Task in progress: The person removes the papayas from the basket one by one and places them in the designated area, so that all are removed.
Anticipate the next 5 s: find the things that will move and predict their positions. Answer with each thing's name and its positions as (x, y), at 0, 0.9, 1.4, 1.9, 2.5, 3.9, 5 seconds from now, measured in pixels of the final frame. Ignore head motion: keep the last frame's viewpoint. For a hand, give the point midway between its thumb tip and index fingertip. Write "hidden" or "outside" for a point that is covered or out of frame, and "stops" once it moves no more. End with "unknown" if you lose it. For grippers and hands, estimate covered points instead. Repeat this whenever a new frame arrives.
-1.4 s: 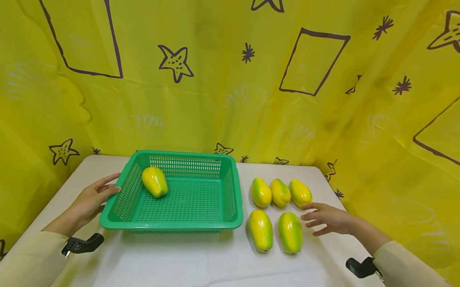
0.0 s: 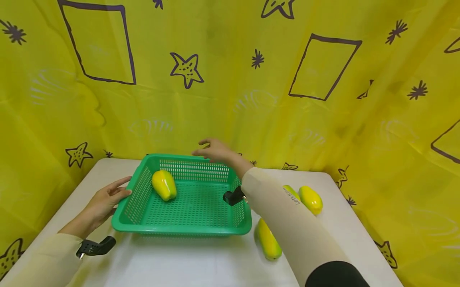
yellow-green papaya: (164, 185) (164, 185) (164, 186) (163, 186) (168, 184) (222, 191) (284, 208)
right hand: (198, 149) (170, 173) (167, 180) (166, 181) (171, 180) (227, 186) (292, 202)

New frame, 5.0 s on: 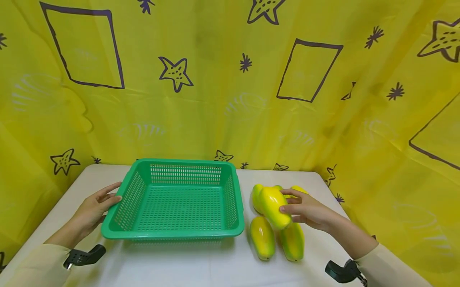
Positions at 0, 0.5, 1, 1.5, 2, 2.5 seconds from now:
yellow-green papaya: (275, 207) (301, 211) (318, 220) (318, 229) (317, 235) (316, 236)
right hand: (283, 201) (309, 206) (329, 216) (331, 227) (330, 232) (327, 232)

